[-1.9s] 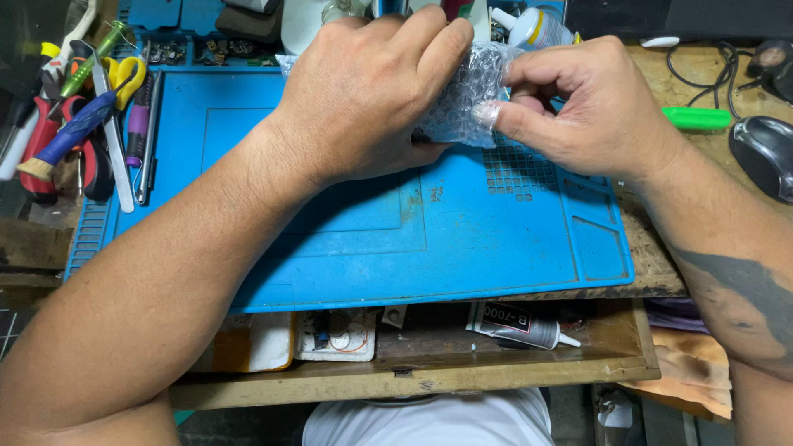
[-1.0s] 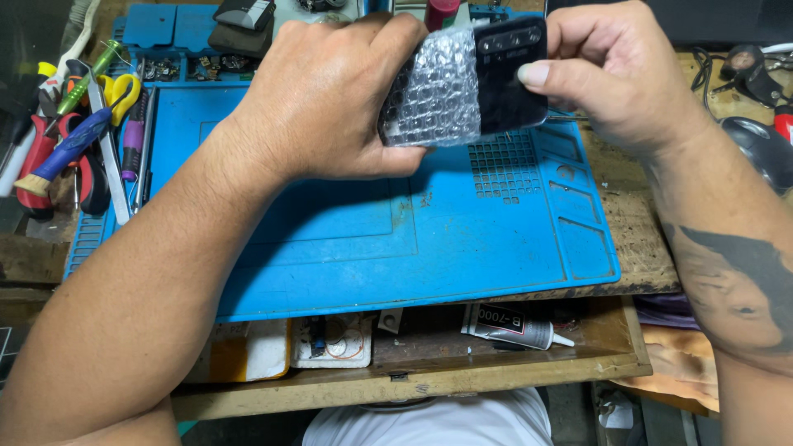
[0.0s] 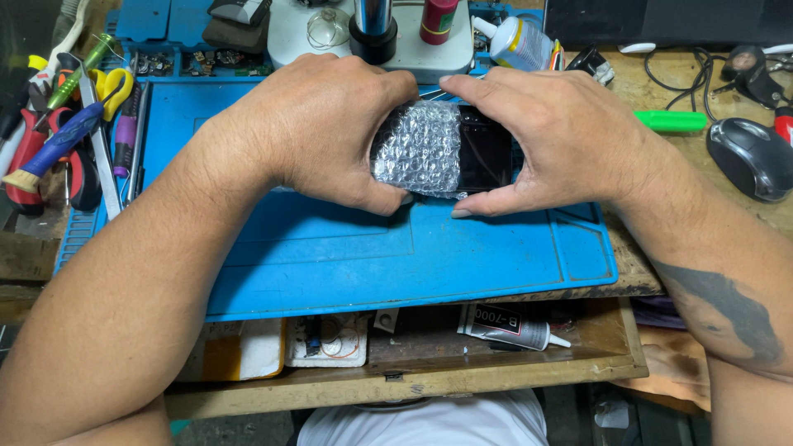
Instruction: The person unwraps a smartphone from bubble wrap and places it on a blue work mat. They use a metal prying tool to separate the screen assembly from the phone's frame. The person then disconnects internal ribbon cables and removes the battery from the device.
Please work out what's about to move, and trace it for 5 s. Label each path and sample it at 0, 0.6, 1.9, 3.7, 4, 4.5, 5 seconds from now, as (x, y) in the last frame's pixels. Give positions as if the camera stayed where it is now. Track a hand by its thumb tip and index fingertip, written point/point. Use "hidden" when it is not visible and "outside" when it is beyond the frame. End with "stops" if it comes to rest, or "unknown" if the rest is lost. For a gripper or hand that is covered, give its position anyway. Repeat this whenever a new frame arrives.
bubble wrap sleeve: (416, 149) (413, 144) (348, 85) (268, 46) (223, 80) stops
black smartphone: (471, 149) (471, 147) (466, 196) (419, 191) stops
glossy black phone back cover: (481, 149) (483, 147) (466, 195) (419, 190) (419, 190) (426, 187) (426, 186)
left hand: (388, 196)/(391, 115) (390, 200)/(393, 116) (326, 145)/(346, 67) (291, 112)/(204, 17) (336, 95)/(272, 33) (415, 240)/(399, 146) (413, 237)/(398, 148)
right hand: (464, 211)/(451, 80) (495, 206)/(466, 90) (524, 237)/(478, 151) (483, 234)/(436, 122) (480, 230)/(437, 131) (490, 232)/(440, 134) (503, 175)/(520, 149)

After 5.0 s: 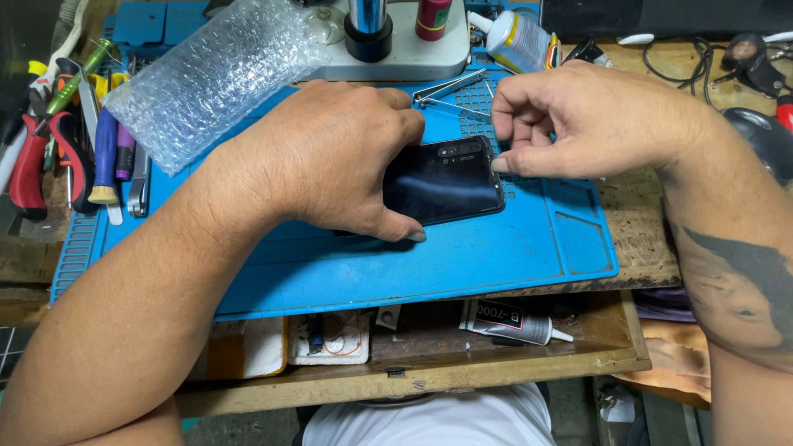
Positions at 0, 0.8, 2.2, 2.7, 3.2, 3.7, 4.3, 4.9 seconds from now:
glossy black phone back cover: (421, 183) (421, 184) (420, 182) (420, 179) (421, 177) (422, 176) (421, 178) (429, 147)
left hand: (409, 235)/(392, 146) (408, 234)/(392, 148) (406, 230)/(390, 146) (407, 228)/(396, 139) (405, 224)/(399, 138) (412, 223)/(403, 141) (407, 225)/(413, 133) (416, 197)/(420, 116)
right hand: (498, 172)/(516, 146) (496, 178)/(516, 145) (495, 178)/(509, 142) (497, 177)/(509, 143) (499, 178)/(508, 143) (498, 178)/(486, 134) (501, 176)/(486, 144) (517, 148)/(486, 117)

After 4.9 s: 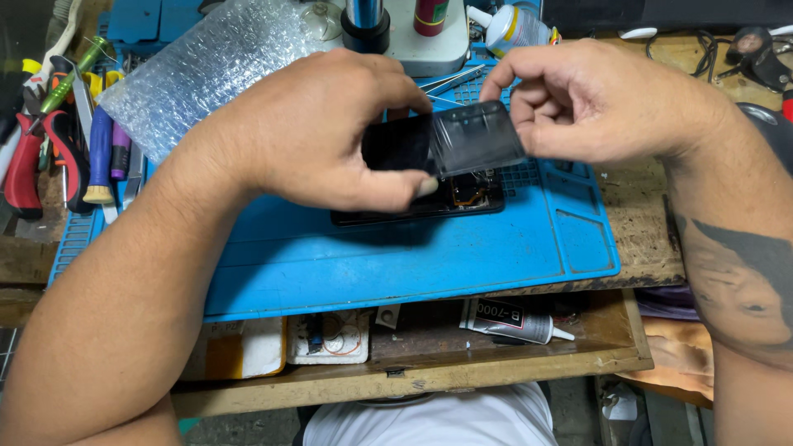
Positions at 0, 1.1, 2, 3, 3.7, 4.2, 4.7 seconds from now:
black smartphone: (421, 204) (421, 204) (421, 204) (423, 179) (411, 183) stops
glossy black phone back cover: (428, 144) (415, 89) (256, 86) (204, 170) stops
black inner phone frame with orange flex cable: (461, 195) (461, 195) (461, 195) (432, 176) (411, 174) stops
left hand: (414, 194)/(418, 113) (388, 83)/(393, 118) (246, 136)/(203, 43) (401, 209)/(395, 129) (324, 129)/(347, 119) (314, 134)/(339, 129) (322, 140)/(346, 145)
right hand: (517, 144)/(486, 113) (491, 143)/outside (480, 222)/(438, 111) (483, 214)/(445, 122) (477, 208)/(448, 117) (476, 206)/(451, 118) (474, 201)/(451, 114)

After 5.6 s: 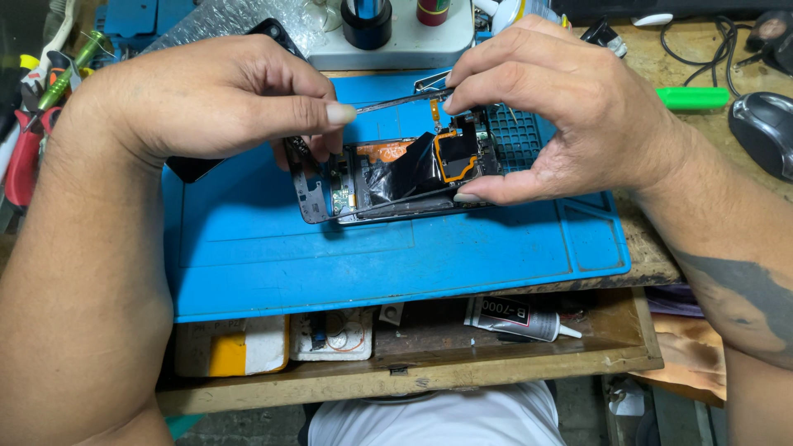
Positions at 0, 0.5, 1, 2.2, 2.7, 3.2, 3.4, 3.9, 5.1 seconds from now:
black smartphone: (409, 183) (409, 183) (409, 183) (409, 183) (409, 183) (409, 183) (409, 183) (409, 183) (433, 125)
black inner phone frame with orange flex cable: (403, 164) (400, 162) (402, 163) (341, 88) (299, 86) (273, 81) (272, 77) (276, 74) (258, 75)
left hand: (343, 119)/(341, 149) (345, 78)/(336, 141) (348, 80)/(332, 146) (252, 36)/(270, 45) (225, 42)/(244, 51) (199, 37)/(221, 39) (204, 51)/(209, 51) (206, 46)/(190, 32) (419, 144)/(404, 119)
right hand: (465, 185)/(458, 105) (461, 193)/(462, 113) (467, 193)/(475, 118) (472, 119)/(487, 19) (476, 99)/(487, 12) (469, 101)/(482, 25) (472, 98)/(484, 28) (477, 101)/(481, 49) (551, 11)/(519, 12)

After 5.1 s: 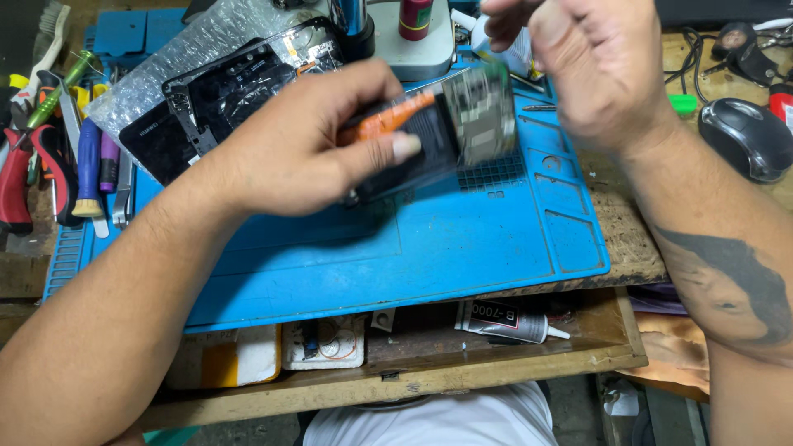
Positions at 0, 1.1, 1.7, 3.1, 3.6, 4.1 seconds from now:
black smartphone: (421, 134) (427, 86) (407, 63) (51, 26) (43, 36) (44, 36)
left hand: (409, 153)/(393, 128) (418, 122)/(418, 77) (404, 89)/(401, 27) outside (212, 1)/outside (241, 43)/outside
right hand: (531, 22)/(502, 23) (528, 28)/(516, 27) (379, 270)/(382, 248) (285, 104)/(281, 102) (210, 121)/(207, 106) (294, 118)/(286, 108)

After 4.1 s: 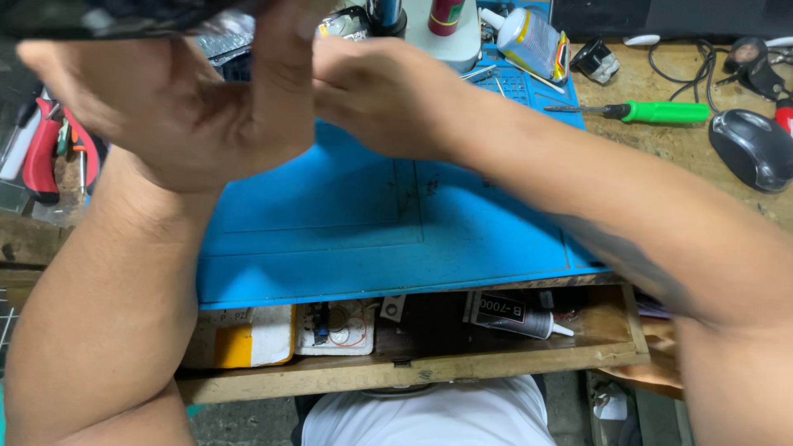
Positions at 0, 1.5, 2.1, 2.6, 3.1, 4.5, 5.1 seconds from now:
black smartphone: (124, 15) (429, 204) (420, 206) (423, 207) (421, 210) (416, 211) (423, 207)
left hand: (295, 33)/outside (421, 252)/(438, 154) (375, 194)/(384, 157) (358, 186)/(369, 163) (379, 257)/(370, 174) (370, 231)/(373, 168) (381, 248)/(375, 166)
right hand: (322, 110)/(315, 100) (503, 163)/(496, 147) (471, 191)/(460, 170) (407, 190)/(396, 172) (408, 189)/(410, 175) (420, 205)/(414, 188) (410, 189)/(410, 175)

